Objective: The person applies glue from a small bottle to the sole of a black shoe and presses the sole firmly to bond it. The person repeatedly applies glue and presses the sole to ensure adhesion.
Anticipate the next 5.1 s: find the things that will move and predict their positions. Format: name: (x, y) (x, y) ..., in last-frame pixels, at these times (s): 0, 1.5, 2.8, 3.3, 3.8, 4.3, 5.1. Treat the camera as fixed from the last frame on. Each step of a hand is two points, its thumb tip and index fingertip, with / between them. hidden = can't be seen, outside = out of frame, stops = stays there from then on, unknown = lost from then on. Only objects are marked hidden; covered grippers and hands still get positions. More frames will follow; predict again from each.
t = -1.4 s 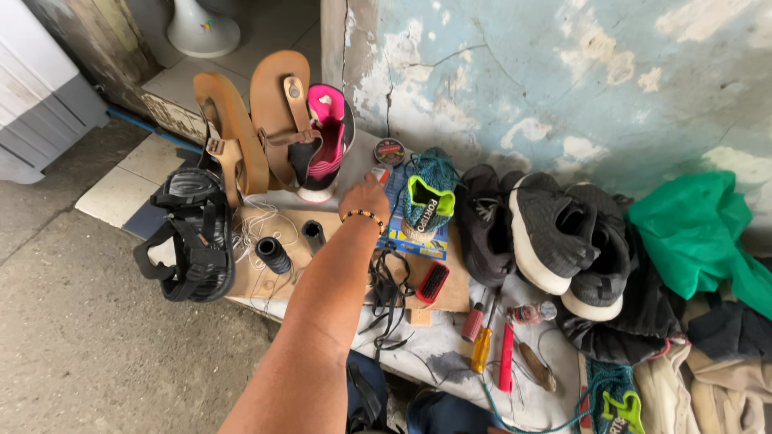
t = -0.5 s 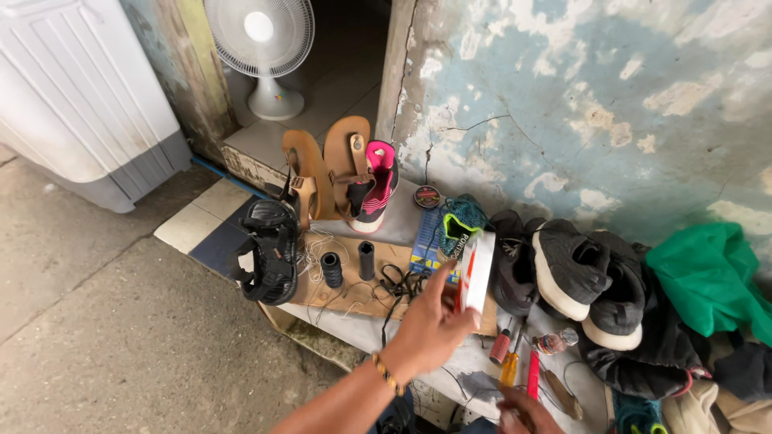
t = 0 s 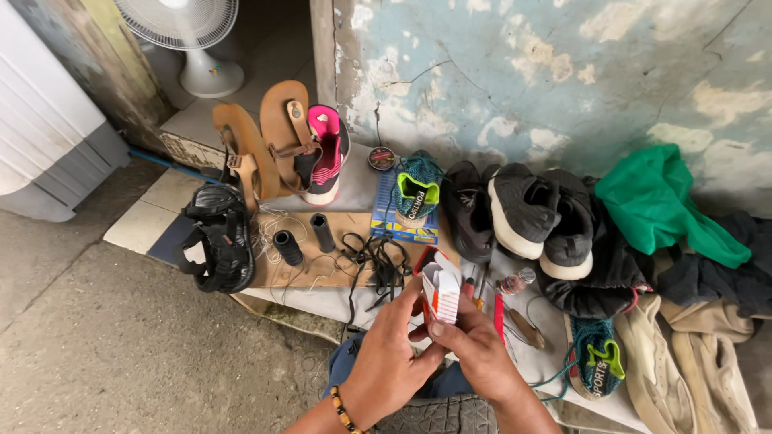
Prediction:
white and orange glue box: (440, 291) (435, 333) (458, 261) (470, 288) (458, 298) (458, 304) (465, 299)
small white glue bottle: hidden (420, 315) (379, 293) (393, 307) (392, 308) (391, 306) (397, 310)
left hand: (441, 339)/(421, 274) (408, 330)/(415, 319) (341, 293)/(344, 290) (363, 302)/(366, 302) (361, 302)/(367, 301) (359, 302)/(366, 298) (366, 303)/(372, 299)
right hand: (434, 325)/(424, 303) (433, 361)/(433, 316) (452, 288)/(464, 273) (475, 307)/(485, 277) (482, 307)/(471, 292) (484, 309)/(476, 293) (475, 319)/(476, 290)

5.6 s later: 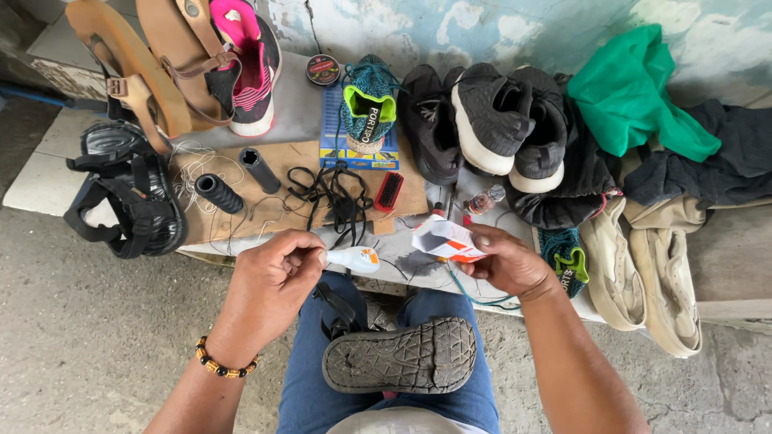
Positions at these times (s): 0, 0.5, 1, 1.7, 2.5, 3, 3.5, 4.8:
white and orange glue box: (449, 240) (489, 279) (435, 228) (407, 151) stops
small white glue bottle: (353, 258) (363, 266) (364, 264) (355, 269) (405, 276) (412, 274) stops
left hand: (317, 255)/(324, 252) (323, 263)/(332, 259) (322, 262)/(331, 259) (319, 267)/(323, 269) (392, 263)/(402, 252) (413, 262)/(419, 256) (418, 259)/(414, 249) (414, 252)/(409, 268)
right hand: (475, 242)/(448, 237) (502, 265)/(462, 250) (482, 244)/(452, 227) (422, 201)/(427, 183) (393, 298)/(391, 270) (400, 281)/(390, 275) (406, 275)/(401, 270) (407, 284)/(405, 277)

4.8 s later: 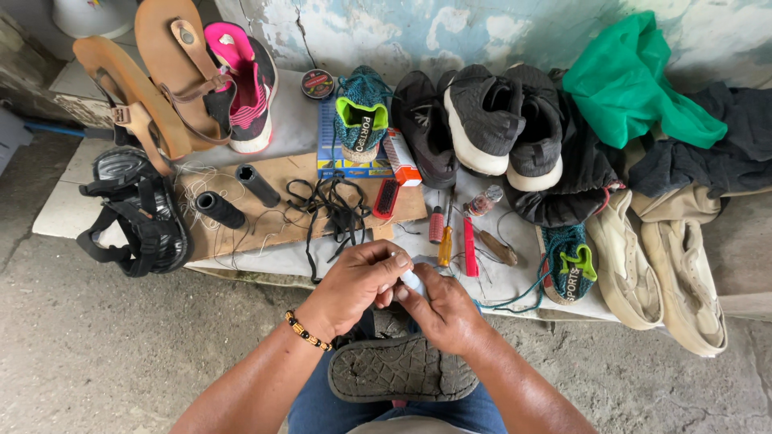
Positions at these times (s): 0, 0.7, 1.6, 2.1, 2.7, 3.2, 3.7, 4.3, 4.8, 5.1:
small white glue bottle: (411, 281) (410, 275) (414, 284) (409, 266) (414, 263) (463, 266) (467, 277) (482, 283) (482, 295) (463, 297)
small white bottle cap: hidden hidden (401, 262) (399, 253) (381, 227) hidden hidden (409, 204) stops
black sandal with cracked sole: (403, 369) (403, 369) (403, 369) (403, 369) (403, 369) (403, 369) (403, 369) (420, 364) (385, 302) (398, 315)
left hand: (408, 258)/(404, 274) (419, 269)/(421, 265) (412, 272)/(423, 263) (407, 254)/(406, 249) (391, 235)/(398, 222) (369, 207)/(369, 199) (406, 205)/(402, 203) (433, 384)/(422, 319) (391, 317)/(390, 294) (370, 313)/(403, 301)
right hand: (402, 290)/(402, 283) (398, 301)/(397, 303) (396, 290)/(393, 288) (402, 280)/(407, 266) (403, 270)/(402, 256) (450, 272)/(449, 253) (458, 283)/(457, 264) (468, 290)/(467, 269) (467, 303)/(467, 279) (446, 305)/(449, 284)

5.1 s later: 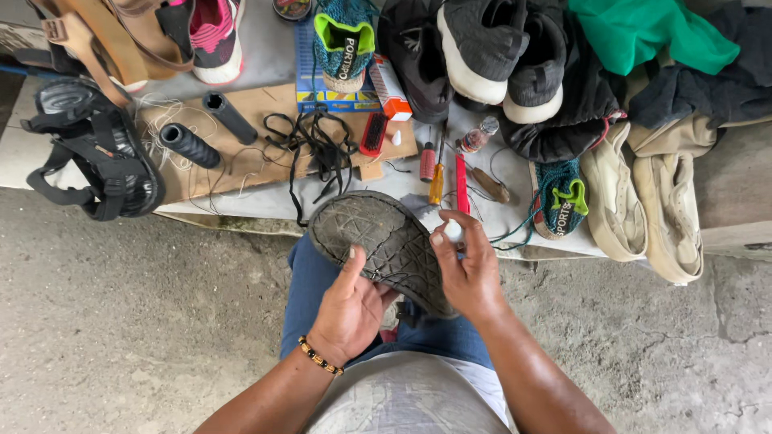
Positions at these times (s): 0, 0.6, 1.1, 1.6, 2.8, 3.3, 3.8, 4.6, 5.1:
small white glue bottle: (452, 230) (425, 245) (424, 236) (437, 262) (449, 273) (427, 282) (411, 293) (394, 305) (395, 291)
black sandal with cracked sole: (386, 251) (378, 275) (373, 266) (378, 275) (389, 280) stops
left hand: (356, 249)/(391, 238) (347, 267)/(333, 233) (353, 256)/(336, 249) (356, 265)/(342, 246) (370, 284)/(357, 247) (368, 281)/(353, 241) stops
right hand: (435, 239)/(438, 218) (418, 246)/(422, 224) (410, 244)/(412, 223) (427, 267)/(426, 247) (436, 279)/(436, 255) (430, 284)/(418, 255) (415, 299)/(407, 277) (401, 311)/(392, 295) (402, 297)/(394, 281)

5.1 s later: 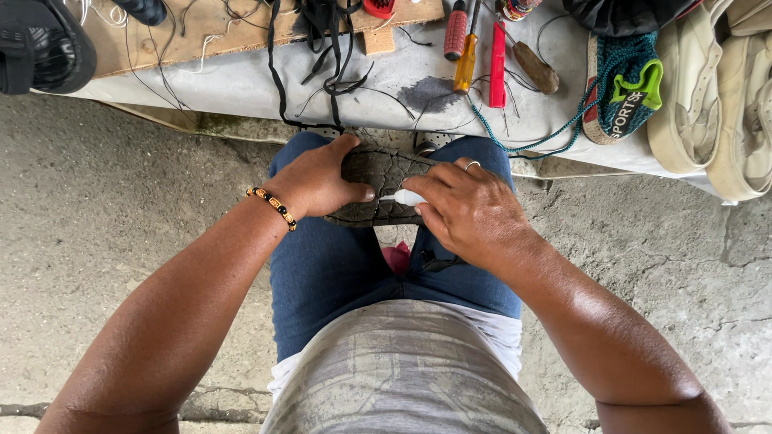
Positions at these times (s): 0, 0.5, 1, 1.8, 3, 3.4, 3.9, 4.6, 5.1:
small white glue bottle: (408, 198) (416, 177) (416, 174) (423, 159) (460, 157) (485, 160) (477, 163) stops
black sandal with cracked sole: (398, 186) (399, 189) (399, 190) (404, 191) (400, 195) (410, 200) (406, 197) stops
left hand: (376, 191)/(356, 141) (373, 190)/(356, 142) (372, 191)/(356, 142) (372, 190)/(357, 141) (386, 160)/(373, 153) (386, 161)/(382, 163) (379, 162)/(374, 153) (381, 190)/(376, 156) (382, 191)/(375, 156)
right hand: (416, 205)/(407, 187) (424, 187)/(414, 167) (424, 184)/(414, 165) (432, 169)/(421, 149) (457, 171)/(461, 143) (493, 169)/(489, 146) (483, 174)/(481, 150) stops

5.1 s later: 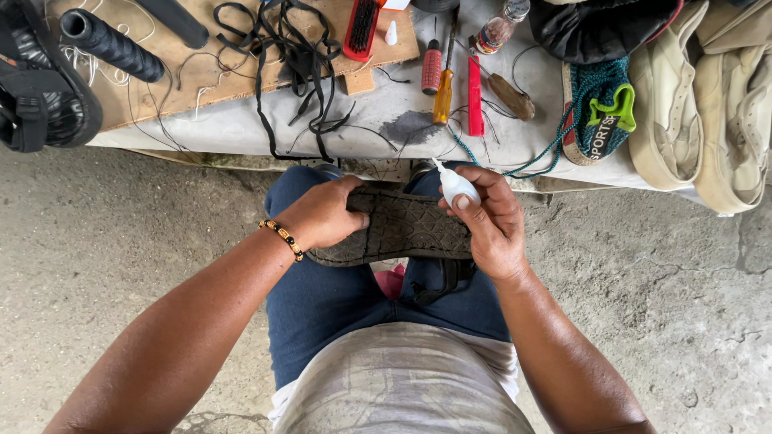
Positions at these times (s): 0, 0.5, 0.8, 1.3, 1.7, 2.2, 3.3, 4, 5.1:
small white glue bottle: (457, 187) (454, 184) (457, 185) (450, 186) (456, 184) (455, 183) (408, 117) (397, 112) (397, 112)
black sandal with cracked sole: (393, 225) (384, 226) (384, 227) (387, 227) (390, 225) (390, 226) (386, 222) (383, 212) (395, 220)
left hand: (372, 218)/(366, 184) (356, 218)/(369, 179) (358, 189)/(369, 167) (356, 241)/(360, 183) (358, 236)/(360, 181) (358, 237)/(360, 181) (355, 233)/(354, 180) (355, 222)/(357, 163) (354, 217)/(355, 173)
right hand: (461, 196)/(460, 173) (458, 194)/(457, 171) (461, 193)/(459, 171) (455, 194)/(454, 171) (462, 192)/(460, 168) (461, 192)/(458, 168) (405, 128)/(419, 96) (405, 145)/(425, 98) (366, 185)/(374, 170)

